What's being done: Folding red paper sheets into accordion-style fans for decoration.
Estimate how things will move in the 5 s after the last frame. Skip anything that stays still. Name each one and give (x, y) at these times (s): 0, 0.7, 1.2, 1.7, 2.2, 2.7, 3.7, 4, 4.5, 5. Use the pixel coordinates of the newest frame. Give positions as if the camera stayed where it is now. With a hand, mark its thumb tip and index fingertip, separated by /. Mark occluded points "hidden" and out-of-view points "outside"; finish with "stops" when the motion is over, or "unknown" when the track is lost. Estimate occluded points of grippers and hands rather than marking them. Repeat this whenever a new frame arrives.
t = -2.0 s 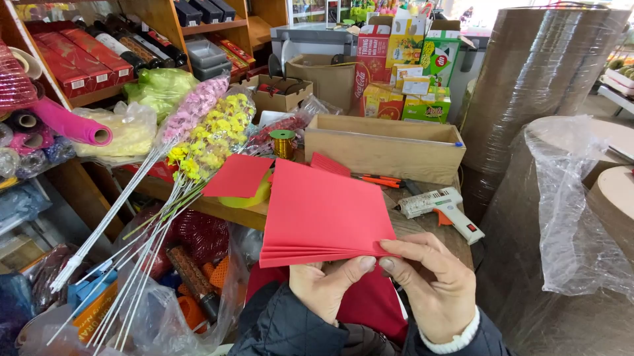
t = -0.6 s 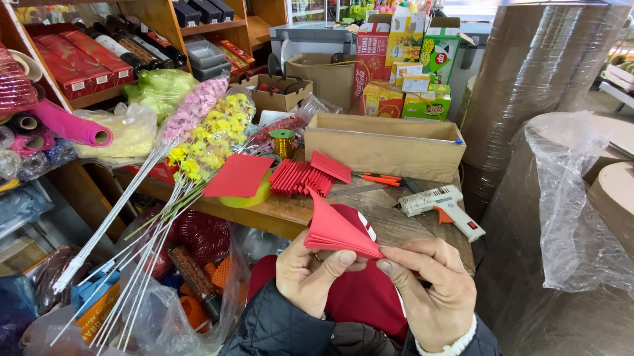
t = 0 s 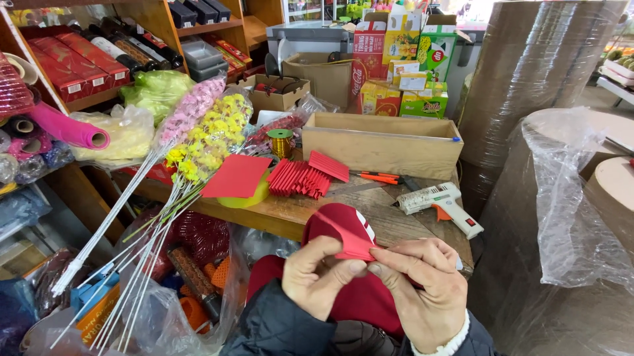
red pleated paper sheet: (353, 243) (366, 244) (370, 249) (384, 256) (371, 303) (337, 255) (378, 273) (330, 190) (331, 212) (313, 226)
left hand: (363, 266)/(358, 254) (357, 260)/(355, 250) (365, 262)/(367, 245) (379, 257)/(377, 251) (388, 242)/(376, 247) (341, 185)/(336, 190) (365, 256)/(359, 255) (323, 225)/(319, 223) (357, 254)/(351, 233) (358, 263)/(356, 241)
right hand: (372, 266)/(375, 253) (374, 267)/(378, 255) (375, 265)/(377, 251) (385, 262)/(385, 255) (374, 259)/(385, 266) (395, 283)/(413, 288) (383, 232)/(383, 183) (394, 249)/(405, 227) (376, 267)/(379, 239) (376, 270)/(377, 248)

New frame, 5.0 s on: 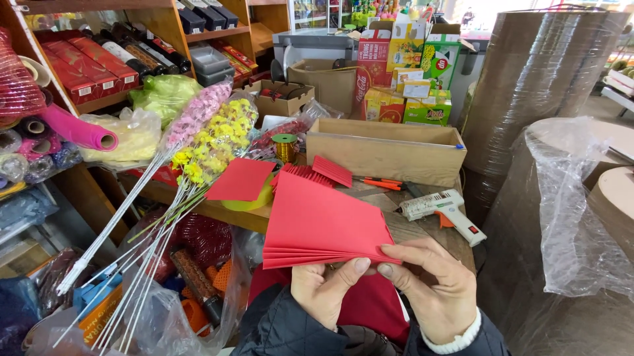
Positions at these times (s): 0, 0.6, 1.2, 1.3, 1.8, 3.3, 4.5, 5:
red pleated paper sheet: (322, 225) (329, 223) (338, 233) (346, 238) (361, 247) (378, 253) (356, 279) (374, 271)
left hand: (365, 262)/(364, 241) (350, 259)/(342, 237) (352, 260)/(354, 247) (362, 266)/(363, 253) (364, 263)/(369, 252) (372, 258)/(370, 236) (357, 217)/(349, 220) (355, 259)/(351, 255)
right hand: (382, 270)/(384, 248) (384, 266)/(388, 251) (379, 268)/(381, 254) (378, 268)/(376, 254) (379, 266)/(376, 253) (383, 269)/(382, 256) (376, 271)/(369, 258) (396, 280)/(396, 252)

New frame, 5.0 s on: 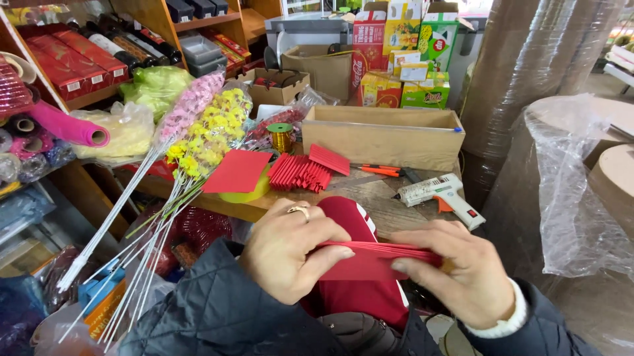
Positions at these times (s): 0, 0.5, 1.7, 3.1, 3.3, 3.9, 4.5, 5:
red pleated paper sheet: (371, 260) (377, 266) (381, 261) (378, 253) (399, 241) (327, 198) (330, 211) (340, 209)
left hand: (351, 248)/(347, 244) (361, 254)/(353, 246) (374, 267)/(350, 262) (336, 256)/(314, 263) (297, 248)/(286, 252) (323, 227)/(321, 214) (359, 251)/(362, 244) (340, 244)/(339, 224)
right hand: (395, 268)/(394, 239) (410, 261)/(413, 225) (398, 265)/(399, 260) (424, 247)/(423, 241) (447, 231)/(445, 230) (423, 230)/(438, 206) (384, 259)/(389, 233) (396, 246)/(399, 224)

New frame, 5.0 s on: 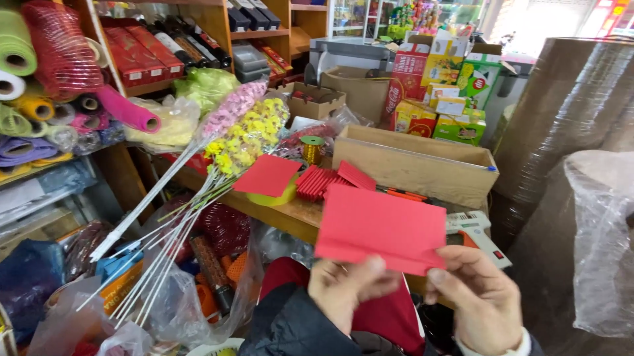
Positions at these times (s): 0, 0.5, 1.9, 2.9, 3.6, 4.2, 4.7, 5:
red pleated paper sheet: (381, 229) (362, 236) (355, 253) (377, 265) (392, 268) (403, 275) (408, 282) (409, 285)
left hand: (379, 263)/(378, 243) (396, 282)/(392, 256) (390, 284)/(391, 272) (392, 288)/(383, 276) (393, 282)/(395, 274) (398, 279)/(395, 259) (408, 290)/(400, 284) (412, 295)/(398, 290)
right hand: (433, 275)/(439, 254) (412, 291)/(412, 263) (408, 287)/(411, 277) (405, 290)/(408, 267) (403, 291)/(409, 266) (407, 294)/(407, 277) (416, 297)/(406, 276) (417, 297)/(408, 284)

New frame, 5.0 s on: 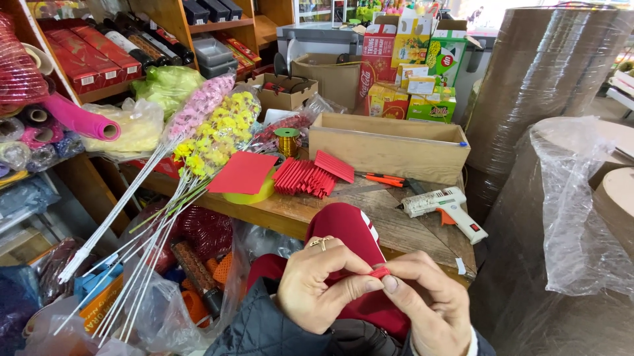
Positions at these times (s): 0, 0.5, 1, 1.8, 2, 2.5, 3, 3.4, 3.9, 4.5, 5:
red pleated paper sheet: (378, 273) (357, 283) (345, 278) (365, 273) (359, 269) (313, 218) (331, 243) (323, 251) (328, 252) (323, 257) (336, 259)
left hand: (380, 283)/(368, 279) (358, 262)/(352, 259) (335, 265)/(330, 258) (353, 274)/(339, 275) (350, 270)/(343, 271) (308, 244)/(299, 236) (361, 270)/(356, 247) (364, 279)/(366, 267) (351, 276)/(349, 258) (362, 284)/(358, 267) (367, 284)/(366, 272)
right hand: (388, 284)/(379, 271) (378, 288)/(370, 279) (372, 306)/(371, 290) (374, 290)/(376, 265) (370, 282)/(369, 271) (381, 290)/(376, 271) (376, 278)/(382, 259) (376, 285)/(378, 260) (391, 282)/(388, 267) (373, 286)/(371, 267) (377, 284)/(377, 262)

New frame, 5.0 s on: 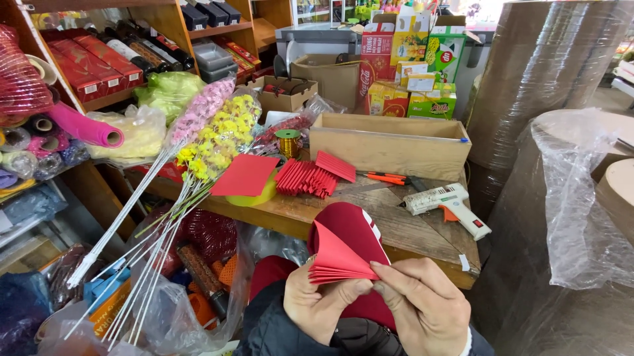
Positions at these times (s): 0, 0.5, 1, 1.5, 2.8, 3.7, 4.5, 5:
red pleated paper sheet: (337, 260) (353, 257) (361, 261) (367, 258) (362, 277) (343, 285) (314, 239) (325, 244)
left hand: (368, 284)/(367, 272) (360, 275)/(360, 259) (364, 276)/(365, 267) (372, 269)/(358, 265) (374, 278)/(363, 285) (311, 241)/(306, 250) (297, 240)/(302, 238) (320, 259)/(316, 244)
right hand: (377, 283)/(377, 262) (379, 283)/(382, 264) (376, 285)/(379, 258) (378, 287)/(379, 269) (368, 303)/(363, 292) (393, 300)/(389, 302) (425, 224)/(424, 228) (366, 283)/(381, 263)

